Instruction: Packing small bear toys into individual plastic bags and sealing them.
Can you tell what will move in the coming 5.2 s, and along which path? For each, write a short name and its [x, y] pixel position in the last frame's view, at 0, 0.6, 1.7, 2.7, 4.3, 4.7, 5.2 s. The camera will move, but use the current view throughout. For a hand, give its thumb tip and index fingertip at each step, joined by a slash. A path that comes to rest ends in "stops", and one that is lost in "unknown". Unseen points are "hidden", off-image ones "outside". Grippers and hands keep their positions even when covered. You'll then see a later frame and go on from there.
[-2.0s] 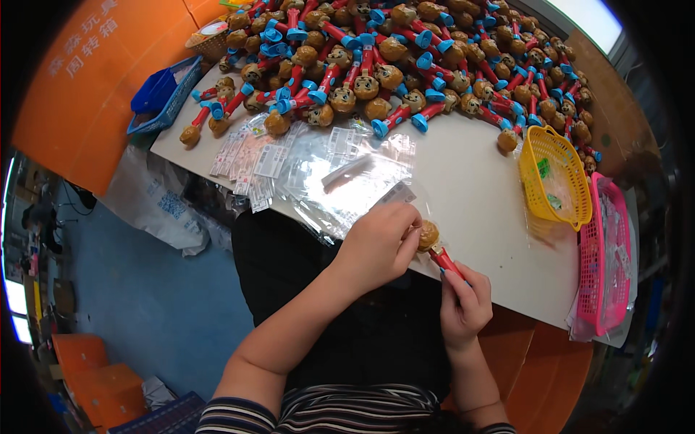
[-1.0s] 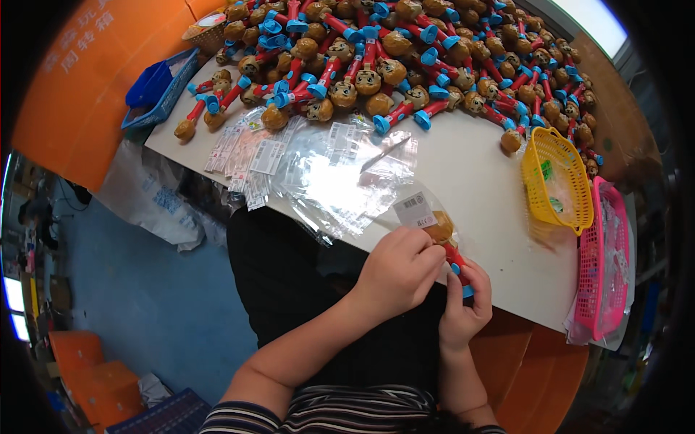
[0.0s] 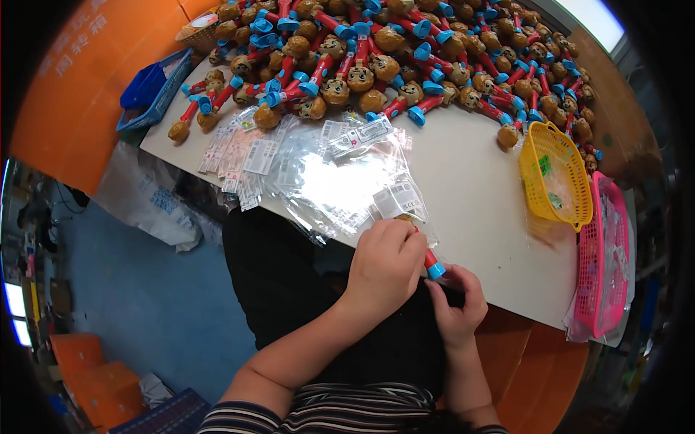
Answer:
bear toy with red body and blue base: [420, 246] [417, 216] [416, 225] [417, 219] stops
clear plastic bag with barcode label: [395, 197] [415, 212] [416, 218] [417, 211] stops
left hand: [419, 249]/[418, 242] [427, 283]/[432, 272] [393, 290]/[388, 271] [399, 287]/[396, 265] stops
right hand: [429, 284]/[450, 266] [425, 266]/[456, 230] [411, 304]/[408, 297] [409, 303]/[413, 307] [408, 303]/[414, 299] [408, 299]/[417, 301] [414, 298]/[417, 304]

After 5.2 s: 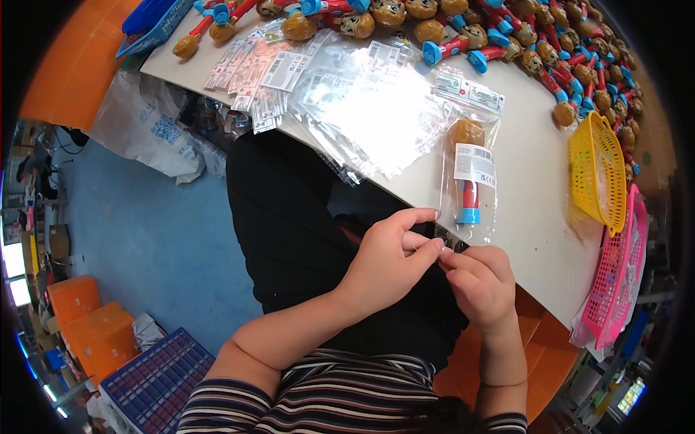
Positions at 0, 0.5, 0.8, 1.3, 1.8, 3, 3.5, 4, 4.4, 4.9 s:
bear toy with red body and blue base: [468, 173] [468, 171] [469, 171] [469, 173] [475, 184] [497, 194] [497, 194] [497, 194] [495, 198] [497, 211]
clear plastic bag with barcode label: [470, 162] [471, 162] [473, 161] [472, 163] [481, 173] [499, 188] [499, 188] [499, 188] [496, 191] [500, 202]
thin adhesive backing strip: hidden hidden hidden [448, 250] [503, 276] hidden hidden hidden hidden hidden
left hand: [438, 244]/[436, 218] [438, 242]/[437, 216] [437, 239]/[436, 217] [442, 244]/[440, 218] [436, 236]/[434, 216] [408, 245]/[415, 216] [413, 251]/[425, 226] [426, 256]/[454, 252] [426, 256]/[440, 253] [436, 260]/[436, 260]
right hand: [448, 265]/[456, 275] [449, 267]/[468, 279] [453, 266]/[474, 274] [446, 262]/[461, 273] [538, 292]/[561, 300] [627, 255]/[644, 249] [648, 206]/[658, 190] [493, 276]/[505, 271] [482, 278]/[487, 271] [492, 278]/[492, 280]

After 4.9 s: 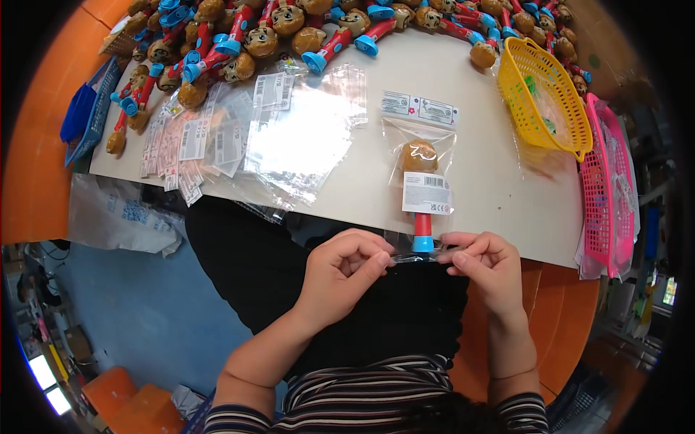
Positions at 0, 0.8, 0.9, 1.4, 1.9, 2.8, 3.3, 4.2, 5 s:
bear toy with red body and blue base: [421, 196] [422, 201] [423, 204] [443, 206] [442, 206] [445, 214] [456, 204] [458, 241] [179, 199]
clear plastic bag with barcode label: [422, 186] [423, 190] [425, 191] [439, 196] [438, 198] [444, 203] [457, 195] [462, 229] [180, 198]
left hand: [388, 262]/[389, 261] [395, 276]/[399, 258] [399, 275]/[402, 258] [402, 275]/[402, 258] [411, 273]/[416, 253] [416, 279]/[419, 271] [416, 284]/[421, 260] [455, 259]/[433, 218] [166, 186]/[174, 189]
right hand: [459, 257]/[460, 258] [447, 267]/[451, 258] [449, 265]/[451, 259] [481, 246]/[466, 250] [485, 243]/[464, 254] [452, 271]/[450, 266] [470, 274]/[475, 237] [446, 284]/[456, 253] [424, 272]/[417, 247]

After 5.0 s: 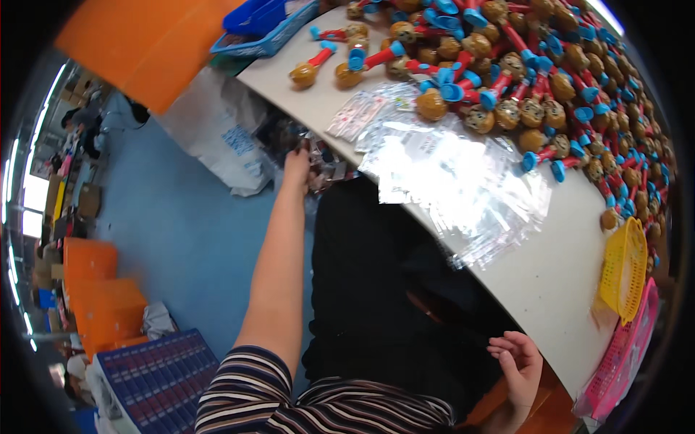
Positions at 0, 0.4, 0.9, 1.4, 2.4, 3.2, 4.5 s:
bear toy with red body and blue base: [546, 153] [546, 153] [546, 153] [546, 153] [546, 153] [544, 316] [532, 311]
clear plastic bag with barcode label: hidden hidden [458, 205] [467, 211] [445, 213] [456, 209] [500, 231]
left hand: [307, 144]/[312, 151] [500, 204]/[496, 160] [502, 291]/[518, 266] [503, 277]/[508, 265] [488, 272]/[496, 268] [500, 277]/[510, 271] [507, 296]/[521, 291]
right hand: [505, 353]/[509, 332] [519, 321]/[522, 311] [539, 298]/[544, 282] [533, 298]/[535, 277] [555, 237]/[566, 220] [558, 337]/[566, 333] [544, 325]/[534, 320]

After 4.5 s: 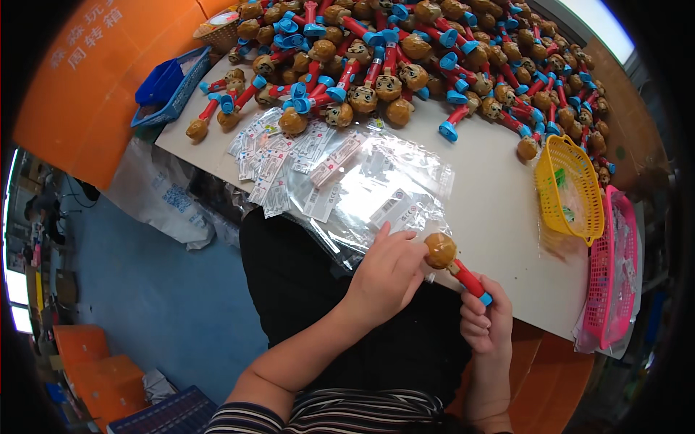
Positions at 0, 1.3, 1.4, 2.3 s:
left hand: [416, 263]/[423, 252] [422, 266]/[426, 247] [426, 269]/[432, 253] [420, 276]/[434, 266]
right hand: [483, 278]/[467, 277] [457, 307]/[458, 298] [464, 302]/[462, 294] [478, 272]/[463, 273]

